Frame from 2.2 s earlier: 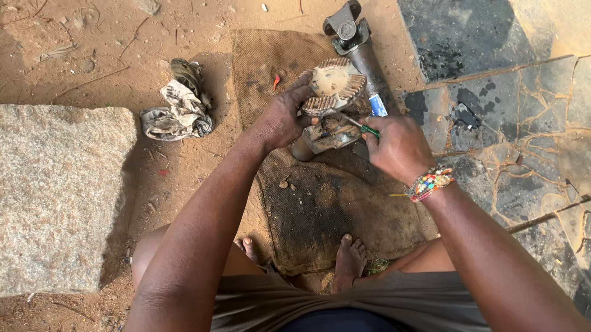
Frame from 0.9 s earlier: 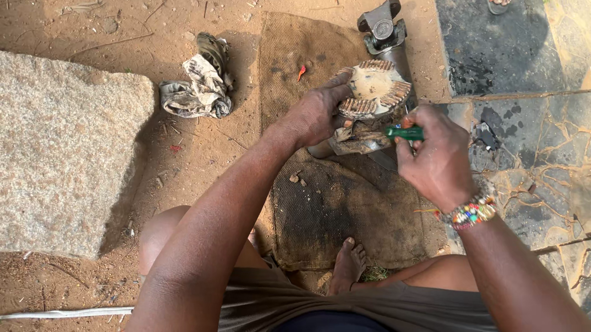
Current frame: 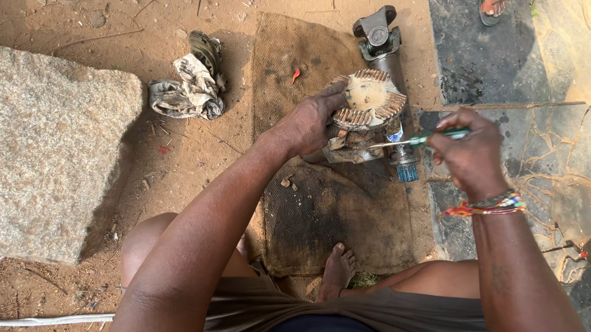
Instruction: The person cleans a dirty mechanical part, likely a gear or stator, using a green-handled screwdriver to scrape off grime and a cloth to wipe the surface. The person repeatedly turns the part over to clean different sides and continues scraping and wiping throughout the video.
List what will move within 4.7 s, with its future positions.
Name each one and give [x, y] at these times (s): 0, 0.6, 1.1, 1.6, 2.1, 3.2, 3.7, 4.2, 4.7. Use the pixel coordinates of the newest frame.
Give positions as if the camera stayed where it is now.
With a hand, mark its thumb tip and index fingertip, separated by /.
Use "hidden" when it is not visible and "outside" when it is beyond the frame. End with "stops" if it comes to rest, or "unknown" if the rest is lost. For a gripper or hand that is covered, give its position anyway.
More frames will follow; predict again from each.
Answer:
dirty serrated flange yoke with universal joint: [362, 116] [362, 115] [362, 116] [360, 114] [357, 116] [354, 114] [359, 112] [356, 115] [353, 127]
green-handled screwdriver: [412, 141] [404, 140] [386, 148] [366, 152] [370, 156] [366, 149] [364, 146] [418, 150] [407, 175]
left hand: [343, 135]/[351, 101] [338, 134]/[351, 102] [337, 133]/[352, 99] [336, 131]/[348, 99] [338, 134]/[350, 102] [334, 130]/[346, 100] [342, 131]/[344, 95] [350, 132]/[344, 105] [374, 127]/[365, 96]
right hand: [439, 133]/[444, 127] [411, 141]/[416, 137] [398, 148]/[404, 145] [371, 155]/[379, 153] [373, 161]/[373, 162] [372, 150]/[374, 152] [359, 148]/[363, 143] [438, 151]/[436, 152] [435, 178]/[426, 176]

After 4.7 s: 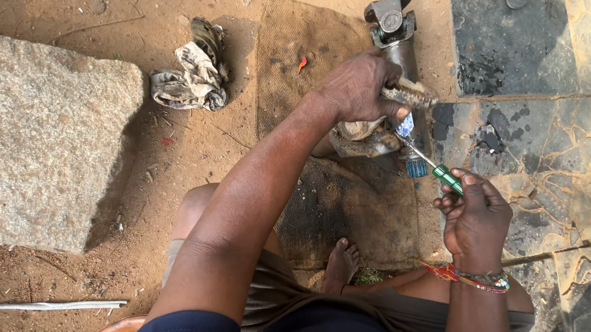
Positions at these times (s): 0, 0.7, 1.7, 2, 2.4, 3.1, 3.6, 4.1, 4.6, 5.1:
dirty serrated flange yoke with universal joint: [380, 115] [383, 96] [390, 102] [390, 102] [388, 100] [374, 107] [374, 108] [372, 116] [372, 116] [371, 112]
green-handled screwdriver: [437, 170] [405, 159] [368, 157] [368, 162] [370, 158] [362, 168] [341, 161] [348, 165] [336, 178] [329, 165]
left hand: [405, 117]/[396, 81] [412, 105]/[376, 93] [405, 103]/[375, 90] [402, 104]/[371, 92] [399, 105]/[363, 95] [389, 106]/[362, 94] [389, 110]/[359, 99] [388, 113]/[361, 99] stops
right hand: [469, 174]/[458, 171] [404, 177]/[411, 154] [364, 166]/[359, 167] [367, 163]/[359, 163] [371, 166]/[359, 166] [363, 180]/[360, 168] [350, 163]/[338, 159] [353, 167]/[349, 162] [345, 183]/[342, 178] [339, 170]/[319, 166]

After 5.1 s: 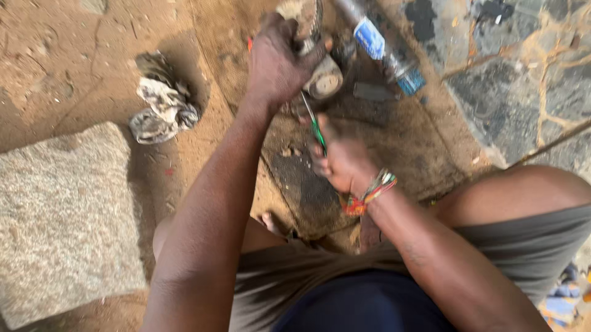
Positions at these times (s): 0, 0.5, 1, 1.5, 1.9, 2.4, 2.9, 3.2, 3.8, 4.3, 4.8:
dirty serrated flange yoke with universal joint: [312, 53] [317, 49] [314, 49] [317, 48] [314, 48] [313, 53] [317, 51] [297, 70] [317, 68] [322, 62] [315, 56]
green-handled screwdriver: [315, 124] [320, 127] [328, 131] [320, 130] [356, 99] [339, 119] [305, 135] [365, 128] [376, 120] [369, 83] [368, 97]
left hand: [330, 46]/[298, 49] [332, 45]/[297, 48] [335, 53]/[302, 57] [335, 49]/[300, 53] [329, 50]/[297, 55] [328, 49]/[297, 50] [322, 31]/[293, 7] [301, 57]/[299, 19] [340, 69]/[310, 50] [335, 76]/[293, 55] [322, 74]/[305, 48]
right hand: [324, 123]/[308, 129] [314, 136]/[306, 138] [331, 134]/[325, 135] [323, 135]/[316, 136] [361, 113]/[356, 115] [337, 118]/[336, 120] [319, 138]/[309, 138] [363, 139]/[365, 133] [375, 110]/[367, 113] [368, 89]/[364, 85] [361, 110]/[354, 107]

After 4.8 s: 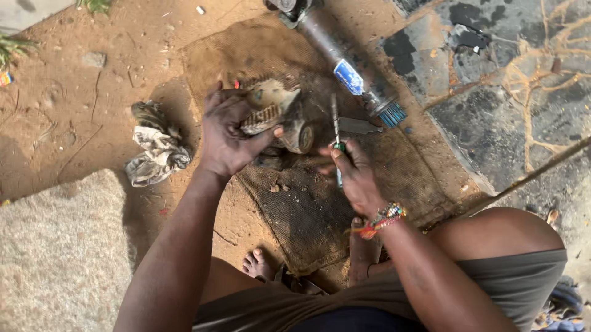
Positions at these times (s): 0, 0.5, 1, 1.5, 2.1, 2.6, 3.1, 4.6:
green-handled screwdriver: [338, 145] [318, 165] [319, 160] [283, 173] [297, 176] [296, 163] [282, 161] [293, 189]
left hand: [281, 133]/[267, 108] [287, 100]/[263, 103] [280, 111]/[263, 97] [283, 112]/[260, 94] [283, 115]/[261, 95] [284, 115]/[262, 97] [290, 122]/[270, 96] [291, 118]/[268, 97]
right hand: [331, 157]/[326, 153] [324, 169]/[328, 172] [316, 176]/[313, 167] [289, 181]/[283, 174] [302, 181]/[295, 183] [296, 168]/[292, 170] [289, 166]/[290, 170] [294, 188]/[280, 192]

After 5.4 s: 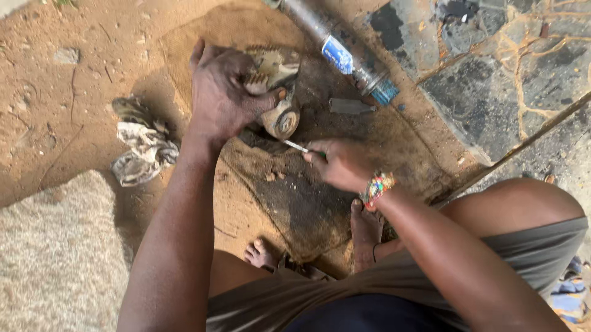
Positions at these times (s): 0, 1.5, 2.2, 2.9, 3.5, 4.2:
dirty serrated flange yoke with universal joint: [274, 94] [263, 91] [261, 92] [260, 101] [257, 95] [261, 103]
green-handled screwdriver: [307, 151] [300, 109] [288, 155] [311, 149] [300, 140] [297, 143]
left hand: [284, 96]/[261, 72] [265, 78]/[248, 74] [261, 90]/[238, 88] [258, 101]/[236, 107] [252, 105]/[235, 103] [264, 121]/[243, 111]
right hand: [306, 153]/[305, 150] [321, 129]/[313, 111] [315, 173]/[305, 162] [298, 159]/[293, 156] [295, 151]/[290, 154] [299, 149]/[293, 152]

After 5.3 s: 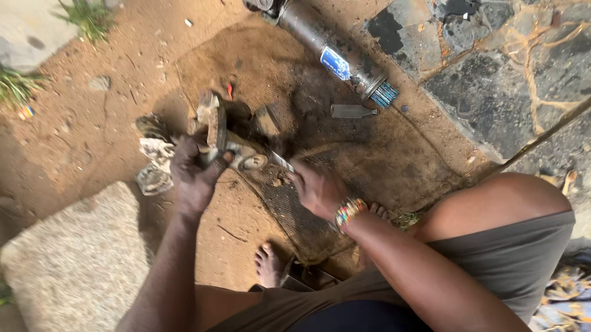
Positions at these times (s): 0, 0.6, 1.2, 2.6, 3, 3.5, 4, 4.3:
dirty serrated flange yoke with universal joint: [231, 135] [253, 130] [249, 127] [247, 131] [239, 128] stops
green-handled screwdriver: [292, 170] [301, 170] [298, 169] [313, 170] [277, 91] [265, 86] [272, 88] [270, 76]
left hand: [234, 152]/[215, 150] [266, 139]/[241, 141] [269, 139]/[240, 140] [261, 156]/[243, 132] [252, 162]/[238, 130] [255, 158]/[242, 138] [258, 161]/[244, 134] [257, 159]/[242, 132]
right hand: [292, 183]/[292, 176] [301, 179]/[298, 187] [298, 165]/[301, 178] [318, 175]/[317, 176] [291, 86]/[287, 71] [260, 73]/[259, 65] [268, 74]/[266, 61] [260, 65]/[255, 51]

